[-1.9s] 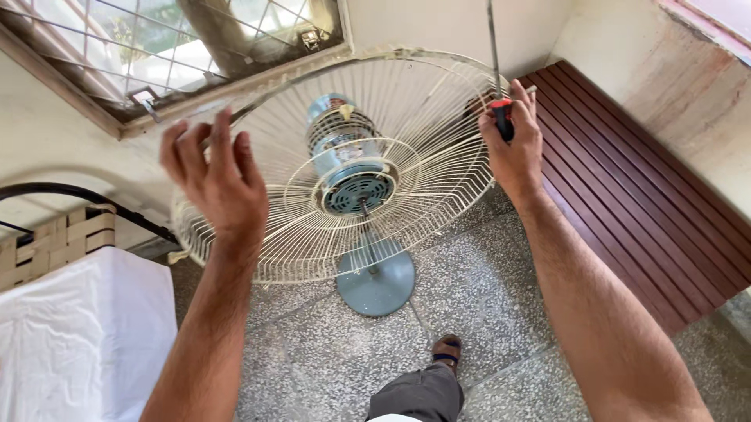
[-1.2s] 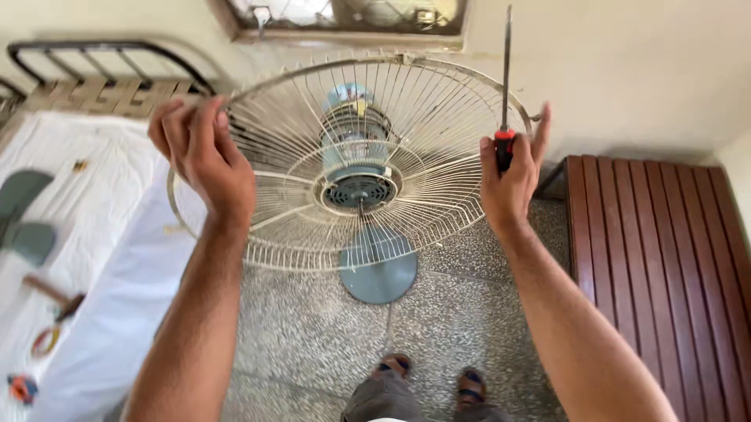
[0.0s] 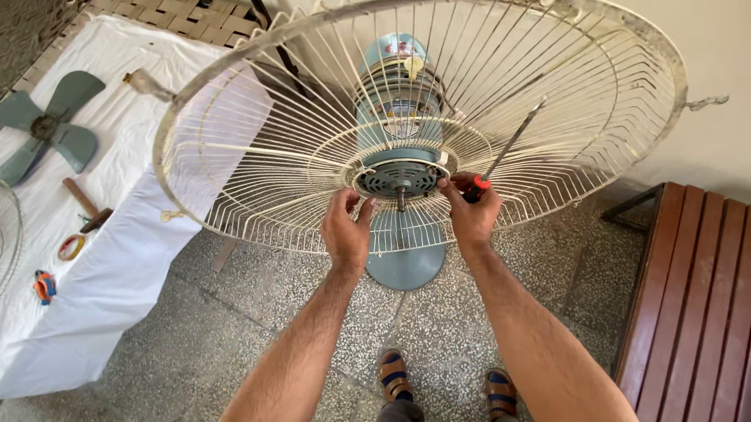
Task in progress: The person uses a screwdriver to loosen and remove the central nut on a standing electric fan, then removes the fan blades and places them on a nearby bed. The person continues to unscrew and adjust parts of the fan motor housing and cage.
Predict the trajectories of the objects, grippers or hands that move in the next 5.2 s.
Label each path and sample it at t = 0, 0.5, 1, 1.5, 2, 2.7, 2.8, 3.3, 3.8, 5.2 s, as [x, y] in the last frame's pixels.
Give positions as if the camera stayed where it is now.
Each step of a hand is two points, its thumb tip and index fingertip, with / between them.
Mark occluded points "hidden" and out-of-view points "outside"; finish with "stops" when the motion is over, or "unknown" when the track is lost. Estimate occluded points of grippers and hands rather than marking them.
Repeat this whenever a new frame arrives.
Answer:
red and black screwdriver: [485, 178] [503, 132] [506, 143] [488, 237] [480, 238] [476, 232] [475, 233] [479, 236] [482, 232] [486, 230]
blue pedestal fan with wire cage: [400, 173] [436, 166] [418, 161] stops
left hand: [373, 200]/[358, 198] [407, 203]/[399, 209] [404, 209]/[398, 216] [435, 187]/[438, 180] [439, 180]/[440, 172] [438, 176]/[438, 169] [436, 176]/[437, 169] [432, 180]/[433, 173] [441, 180]/[441, 170] [441, 183]/[440, 168]
right hand: [443, 180]/[451, 177] [463, 150]/[470, 144] [478, 159]/[478, 154] [497, 253]/[491, 243] [489, 251]/[477, 241] [488, 243]/[474, 239] [485, 245]/[476, 240] [482, 257]/[490, 237] [489, 245]/[479, 241] [494, 257]/[499, 236]

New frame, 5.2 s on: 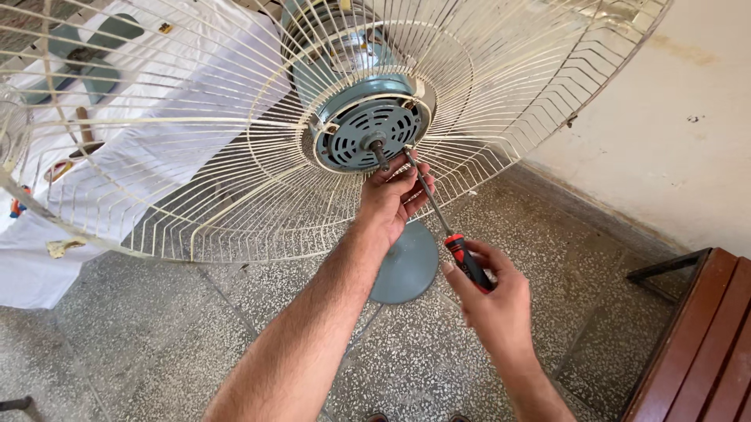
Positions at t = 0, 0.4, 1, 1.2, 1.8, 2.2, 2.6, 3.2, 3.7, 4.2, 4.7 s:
red and black screwdriver: [452, 237] [449, 235] [447, 235] [449, 235] [450, 235] [444, 235] [451, 230] [443, 239] [437, 242] [440, 242] [448, 240]
right hand: [452, 272]/[469, 248] [465, 255]/[444, 250] [463, 255]/[439, 256] [443, 260]/[465, 242] [444, 263]/[461, 246] [443, 268]/[460, 256] [458, 252]/[447, 249] [450, 259]/[434, 253] [446, 263]/[448, 247] [452, 266]/[438, 257] [448, 270]/[468, 246]

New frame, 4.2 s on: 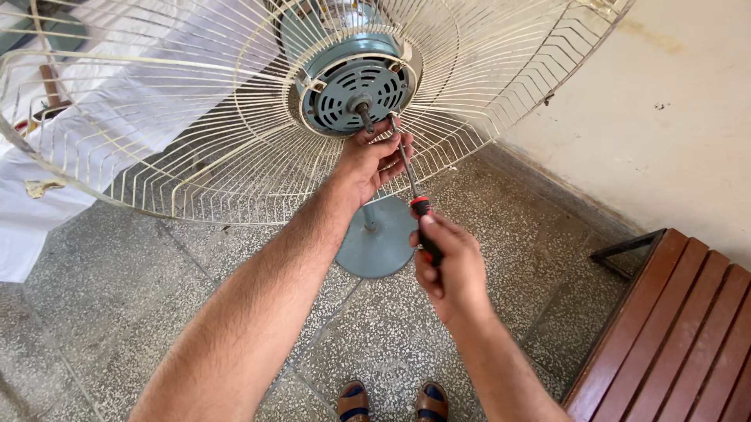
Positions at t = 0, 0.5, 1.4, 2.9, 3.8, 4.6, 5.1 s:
red and black screwdriver: [419, 200] [427, 200] [427, 200] [429, 201] [425, 201] [408, 214] [378, 202]
left hand: [398, 139]/[400, 122] [399, 139]/[402, 121] [398, 138]/[400, 123] [400, 137]/[402, 122] [400, 136]/[402, 123] [358, 136]/[367, 126] [340, 119]/[349, 104]
right hand: [429, 223]/[417, 215] [425, 229]/[446, 207] [424, 227]/[437, 211] [423, 218]/[435, 208] [425, 216]/[423, 209] [413, 244]/[433, 218] [378, 231]/[402, 209]

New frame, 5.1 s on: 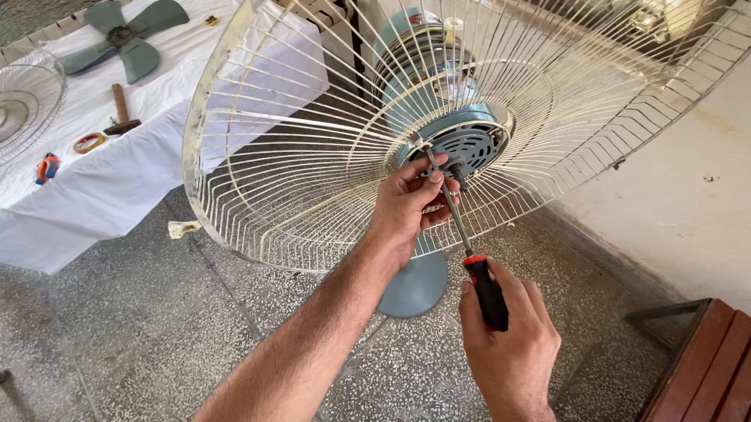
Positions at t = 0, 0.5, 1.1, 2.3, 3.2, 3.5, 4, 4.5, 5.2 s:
red and black screwdriver: [473, 258] [464, 250] [462, 249] [452, 254] stops
left hand: [439, 175]/[444, 160] [436, 171]/[442, 152] [438, 169]/[446, 154] [434, 166]/[443, 161] [433, 162]/[436, 163] [430, 168]/[440, 161] [431, 167]/[439, 162] stops
right hand: [472, 286]/[496, 267] [462, 280]/[484, 260] [460, 280]/[478, 266] [454, 279]/[463, 258] [443, 278]/[467, 260] [463, 272]/[446, 261] [473, 259]/[444, 252] [466, 273]/[444, 263] [464, 267]/[464, 256]

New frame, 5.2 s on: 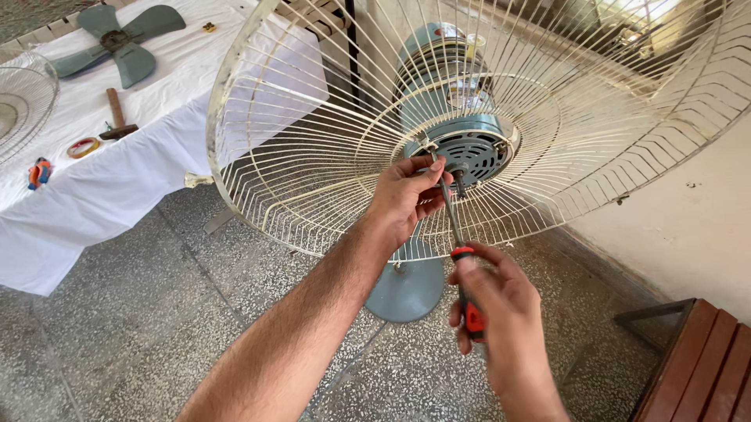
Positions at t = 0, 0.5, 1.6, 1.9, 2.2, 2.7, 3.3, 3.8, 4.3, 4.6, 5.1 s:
red and black screwdriver: [461, 250] [458, 252] [458, 255] [456, 251] [468, 250] [459, 252] [458, 256] [445, 248] [475, 255] stops
left hand: [441, 163]/[443, 163] [438, 166]/[446, 164] [438, 170]/[447, 166] [436, 169]/[448, 164] [437, 171]/[445, 164] [434, 172]/[446, 156] [445, 174]/[456, 162] [424, 175]/[429, 170] [446, 178]/[451, 166] [447, 183]/[451, 164] [453, 183]/[458, 167]
right hand: [472, 267]/[471, 256] [469, 276]/[462, 266] [441, 276]/[472, 253] [461, 261]/[438, 249] [453, 273]/[488, 255] [453, 276]/[482, 255] [448, 270]/[435, 276] [433, 268]/[435, 277] [474, 297]/[489, 266] [462, 305]/[484, 269] [463, 300]/[483, 270]

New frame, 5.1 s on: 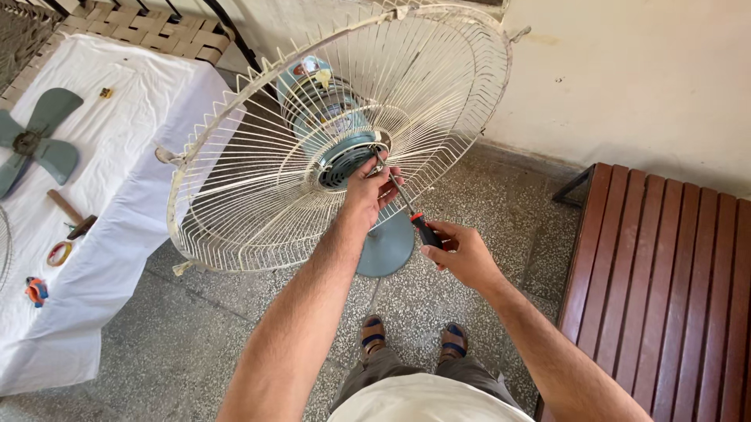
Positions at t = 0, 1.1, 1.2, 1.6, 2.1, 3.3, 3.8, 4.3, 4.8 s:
right hand: [424, 249]/[431, 223] [425, 243]/[431, 222] [425, 243]/[432, 222] [423, 240]/[431, 214] [439, 225]/[433, 218] [440, 222]/[429, 226] [427, 230]/[435, 230] [421, 238]/[438, 224] [426, 227]/[427, 228]

